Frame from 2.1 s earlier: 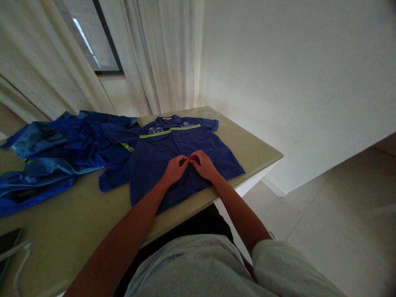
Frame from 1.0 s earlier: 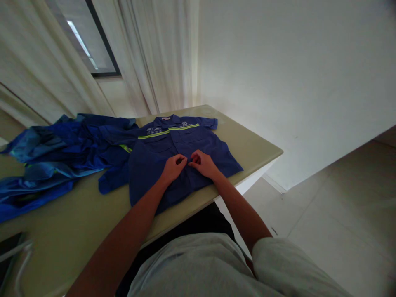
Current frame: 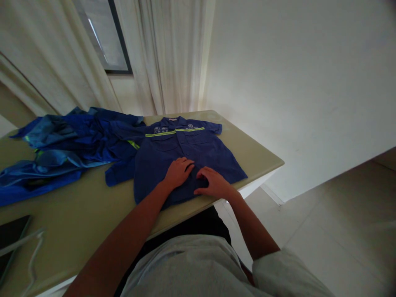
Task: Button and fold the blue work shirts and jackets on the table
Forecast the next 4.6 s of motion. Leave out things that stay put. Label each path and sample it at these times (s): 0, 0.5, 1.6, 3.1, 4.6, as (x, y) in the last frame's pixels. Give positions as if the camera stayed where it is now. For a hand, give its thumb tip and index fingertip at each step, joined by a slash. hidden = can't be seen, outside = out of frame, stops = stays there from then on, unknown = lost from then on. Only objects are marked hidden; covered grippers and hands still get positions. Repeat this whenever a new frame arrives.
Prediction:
navy work shirt with thin yellow stripe: (184, 155) (187, 167) stops
left hand: (193, 165)/(194, 164) (200, 190)/(202, 174) (150, 130)/(150, 128) (156, 133)/(158, 131) (163, 131)/(161, 130)
right hand: (194, 186)/(198, 177) (203, 207)/(206, 202) (198, 129)/(201, 124) (202, 129)/(201, 127) (196, 126)/(200, 126)

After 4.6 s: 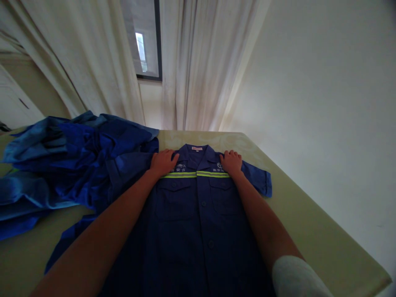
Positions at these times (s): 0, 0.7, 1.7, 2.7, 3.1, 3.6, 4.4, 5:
navy work shirt with thin yellow stripe: (199, 214) (200, 215) (201, 215) (200, 218) (200, 219) (199, 220) (200, 223) (195, 232)
left hand: (176, 157)/(175, 153) (169, 154)/(170, 153) (169, 153)/(170, 152) (168, 155)/(170, 154) (168, 154)/(167, 161) (208, 182)/(212, 172) (200, 181)/(201, 180) unknown
right hand: (221, 156)/(225, 156) (224, 155)/(224, 154) (224, 156)/(224, 153) (241, 150)/(238, 160) (254, 151)/(240, 161) (259, 153)/(243, 159) (193, 163)/(192, 157) (170, 185)/(164, 174)

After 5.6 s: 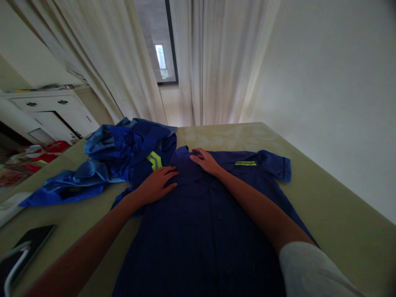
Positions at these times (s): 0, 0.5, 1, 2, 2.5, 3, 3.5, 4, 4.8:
navy work shirt with thin yellow stripe: (212, 210) (213, 212) (213, 213) (210, 223) (209, 225) (203, 224) stops
left hand: (176, 184)/(180, 174) (163, 183)/(167, 182) (161, 182)/(165, 178) (157, 177)/(159, 170) (185, 175)/(190, 169) (256, 173)/(254, 163) (240, 165)/(244, 164) (239, 158)/(239, 158) (235, 167)/(237, 160)
right hand: (191, 156)/(191, 151) (182, 157)/(186, 146) (184, 152)/(184, 155) (227, 149)/(233, 144) (273, 168)/(279, 169) (277, 165)/(284, 159) (265, 180)/(258, 176) (264, 184)/(254, 178) (257, 174)/(258, 170)

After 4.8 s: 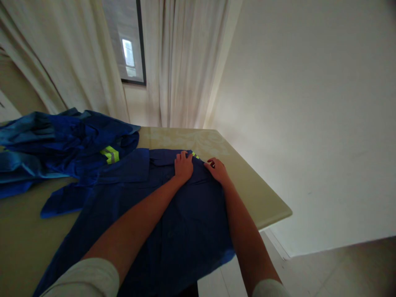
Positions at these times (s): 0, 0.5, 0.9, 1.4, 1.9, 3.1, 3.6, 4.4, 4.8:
navy work shirt with thin yellow stripe: (159, 214) (160, 211) (159, 207) (148, 195) (132, 204) (149, 180) (139, 231) (141, 218) (129, 226)
left hand: (190, 160)/(192, 155) (136, 158)/(136, 156) (137, 158)/(135, 157) (123, 164)/(120, 153) (79, 289)/(95, 240) (88, 186)/(82, 188) (44, 236)/(40, 244) (82, 194)/(76, 178) (78, 295)/(94, 245)
right hand: (206, 166)/(208, 163) (206, 163)/(211, 162) (191, 157)/(194, 159) (184, 156)/(185, 148) (206, 254)/(198, 225) (210, 172)/(213, 171) (222, 199)/(223, 190) (195, 164)/(200, 162) (176, 230)/(172, 202)

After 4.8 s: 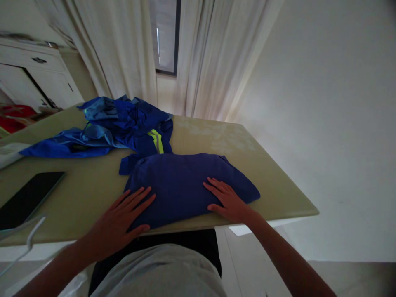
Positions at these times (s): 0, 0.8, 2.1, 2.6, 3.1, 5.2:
navy work shirt with thin yellow stripe: (189, 186) (207, 179) (254, 145) stops
royal blue work shirt with wide reflective stripe: (141, 132) (141, 132) (159, 151) (176, 179) (195, 210) (185, 204)
left hand: (147, 226)/(155, 197) (159, 233)/(167, 220) (187, 193)/(185, 197) (154, 163)/(145, 149) (185, 208)/(187, 204) (181, 179)/(182, 173)
right hand: (210, 202)/(207, 180) (221, 186)/(212, 185) (189, 155)/(188, 153) (195, 180)/(193, 185) (201, 182)/(201, 164) (183, 140)/(181, 138)

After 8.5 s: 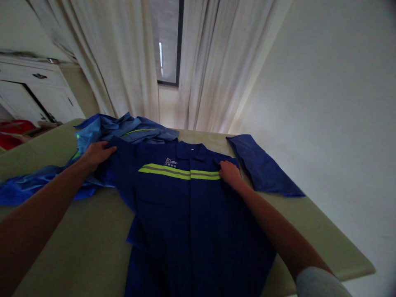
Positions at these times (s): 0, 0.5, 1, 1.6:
royal blue work shirt with wide reflective stripe: (191, 208) (183, 203) (182, 212) (185, 197)
left hand: (120, 147)/(114, 148) (131, 158)/(127, 158) (125, 235)/(117, 230) (105, 198)/(104, 199)
right hand: (222, 169)/(219, 166) (251, 160)/(250, 156) (247, 211)/(251, 220) (261, 190)/(253, 190)

